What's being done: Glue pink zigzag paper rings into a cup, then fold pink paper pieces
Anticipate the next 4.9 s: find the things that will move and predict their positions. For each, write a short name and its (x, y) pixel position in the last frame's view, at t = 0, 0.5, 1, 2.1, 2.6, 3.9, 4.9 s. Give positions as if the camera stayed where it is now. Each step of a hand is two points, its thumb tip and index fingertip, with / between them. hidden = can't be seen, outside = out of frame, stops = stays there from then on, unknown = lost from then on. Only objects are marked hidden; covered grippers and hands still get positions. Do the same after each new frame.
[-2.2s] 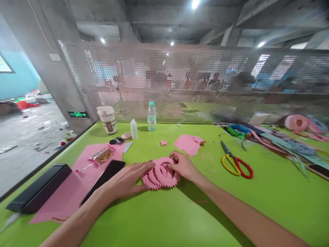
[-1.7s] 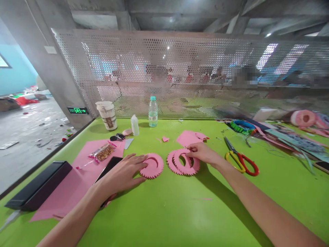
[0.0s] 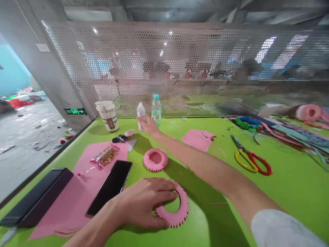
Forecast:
pink zigzag paper ring stack with base: (155, 160) (156, 160) (167, 163) (175, 171) (176, 170) (177, 172) (172, 171)
small clear glue bottle: (141, 115) (189, 136) (199, 136) (195, 145) (186, 143) hidden (184, 147)
left hand: (168, 226)/(181, 201) (152, 170)/(150, 159) (165, 173)/(158, 165) (164, 179)/(167, 170) (174, 186)/(173, 183) (171, 186)/(172, 183) (168, 183)/(168, 189)
right hand: (135, 119)/(138, 119) (196, 136)/(196, 131) (206, 138)/(205, 137) (200, 141)/(204, 143) (187, 140)/(192, 135) unknown

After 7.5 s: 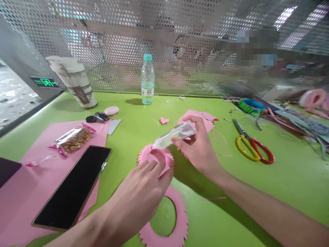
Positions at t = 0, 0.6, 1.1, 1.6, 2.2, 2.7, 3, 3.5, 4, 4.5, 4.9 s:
small clear glue bottle: (175, 135) (176, 133) (173, 135) (182, 132) (175, 136) (170, 137) (173, 134) (174, 136) (182, 134) (173, 136) (186, 134)
left hand: (154, 183)/(173, 170) (153, 179)/(164, 171) (152, 179)/(167, 167) (149, 150)/(147, 136) (154, 175)/(148, 134) (152, 175)/(146, 131) (155, 174)/(147, 133) (156, 179)/(151, 137) (157, 177)/(150, 137) stops
right hand: (171, 138)/(182, 123) (177, 134)/(186, 123) (175, 138)/(181, 124) (184, 132)/(193, 122) (178, 138)/(183, 123) (173, 141)/(179, 126) (175, 137)/(180, 123) (174, 137)/(182, 125) (180, 134)/(189, 122) (171, 137)/(180, 124) (183, 134)/(193, 122)

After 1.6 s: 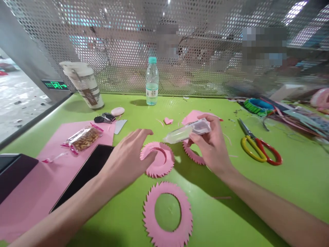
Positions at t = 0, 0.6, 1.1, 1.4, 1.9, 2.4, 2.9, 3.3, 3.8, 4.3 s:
small clear glue bottle: (187, 132) (180, 136) (175, 137) (178, 134) (179, 136) (187, 134) (178, 136) (191, 134) (177, 136) (190, 132)
left hand: (155, 149)/(153, 136) (160, 174)/(154, 134) (157, 173)/(152, 131) (160, 172)/(153, 133) (162, 177)/(156, 136) (163, 176)/(155, 136) stops
right hand: (189, 132)/(197, 123) (183, 138)/(187, 124) (178, 141)/(184, 126) (180, 137)/(185, 123) (179, 137)/(186, 125) (185, 134)/(194, 123) (176, 137)/(185, 125) (188, 134)/(197, 123) (175, 137)/(186, 125) (187, 133)/(199, 121)

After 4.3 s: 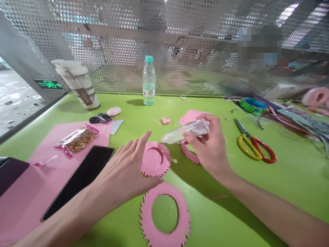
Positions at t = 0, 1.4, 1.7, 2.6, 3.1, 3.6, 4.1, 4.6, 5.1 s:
small clear glue bottle: (186, 132) (178, 132) (175, 134) (179, 134) (173, 136) (184, 133) (171, 137) (181, 133) (176, 136)
right hand: (183, 132)/(195, 121) (176, 132)/(188, 122) (172, 136)/(183, 124) (176, 136)/(187, 124) (170, 138)/(182, 125) (181, 133)/(192, 122) (168, 139)/(178, 126) (179, 133)/(191, 122) (173, 138)/(182, 126)

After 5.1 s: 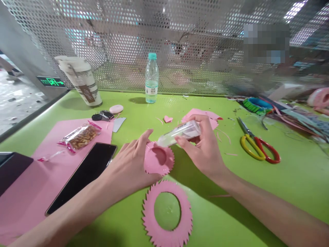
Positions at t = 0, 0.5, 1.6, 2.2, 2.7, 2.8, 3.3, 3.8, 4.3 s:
small clear glue bottle: (179, 134) (179, 134) (179, 135) (178, 135) (186, 134) (187, 132) (183, 135) (180, 136) (189, 133)
right hand: (176, 136)/(186, 124) (176, 136)/(187, 123) (175, 137)/(186, 125) (174, 137)/(187, 124) (182, 135)/(196, 123) (184, 134)/(198, 121) (179, 136)/(189, 126) (176, 138)/(188, 126) (187, 134)/(199, 122)

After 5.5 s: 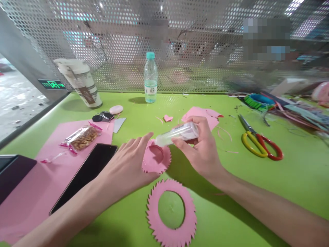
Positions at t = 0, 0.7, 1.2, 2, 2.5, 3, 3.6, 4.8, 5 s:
small clear glue bottle: (177, 134) (179, 134) (186, 134) (189, 133) (187, 136) (181, 136) (180, 136) (181, 137) (188, 138)
right hand: (173, 138)/(185, 125) (175, 137)/(187, 124) (182, 135)/(194, 123) (186, 134)/(200, 122) (182, 139)/(193, 125) (177, 139)/(189, 128) (174, 139)/(187, 127) (176, 140)/(189, 128) (181, 139)/(196, 128)

